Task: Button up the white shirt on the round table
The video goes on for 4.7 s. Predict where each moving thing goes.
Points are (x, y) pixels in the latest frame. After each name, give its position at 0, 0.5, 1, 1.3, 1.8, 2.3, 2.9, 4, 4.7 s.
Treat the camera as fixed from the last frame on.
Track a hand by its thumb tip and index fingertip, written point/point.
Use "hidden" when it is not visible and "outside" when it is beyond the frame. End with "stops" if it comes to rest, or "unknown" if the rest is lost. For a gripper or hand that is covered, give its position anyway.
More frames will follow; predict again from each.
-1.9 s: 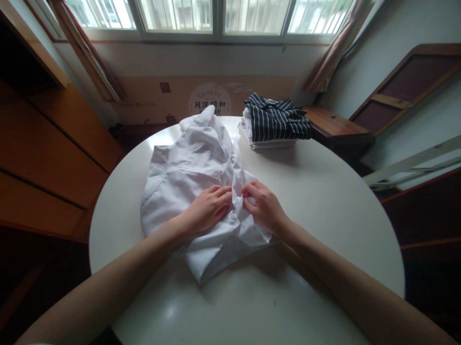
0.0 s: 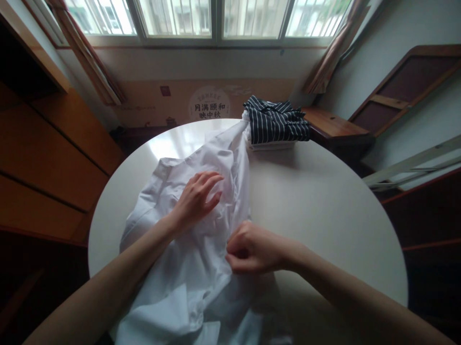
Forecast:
left hand: (220, 192)/(224, 180) (222, 200)/(223, 186) (221, 200)/(223, 186) (219, 200)/(223, 188) (219, 200)/(223, 188) (227, 203)/(227, 195) (225, 207)/(221, 211) stops
right hand: (232, 258)/(251, 262) (247, 193)/(244, 184) (239, 198)/(228, 188) (230, 209)/(226, 190) (234, 210)/(237, 202) (235, 209)/(240, 204) stops

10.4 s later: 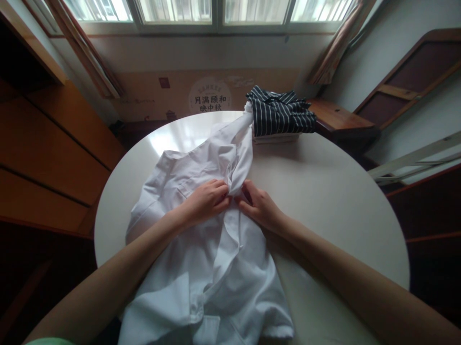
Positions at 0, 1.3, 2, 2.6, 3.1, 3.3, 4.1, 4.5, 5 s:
white button-up shirt: (208, 239) (212, 237) (235, 249) (232, 248) stops
left hand: (229, 199)/(225, 203) (233, 197)/(230, 201) (257, 214)/(252, 213) (259, 212)/(250, 213) (256, 212)/(248, 212) (254, 208)/(249, 190) (248, 203)/(249, 187) (245, 205)/(249, 187) (245, 206)/(247, 187)
right hand: (240, 202)/(244, 198) (242, 195)/(242, 191) (254, 178)/(254, 184) stops

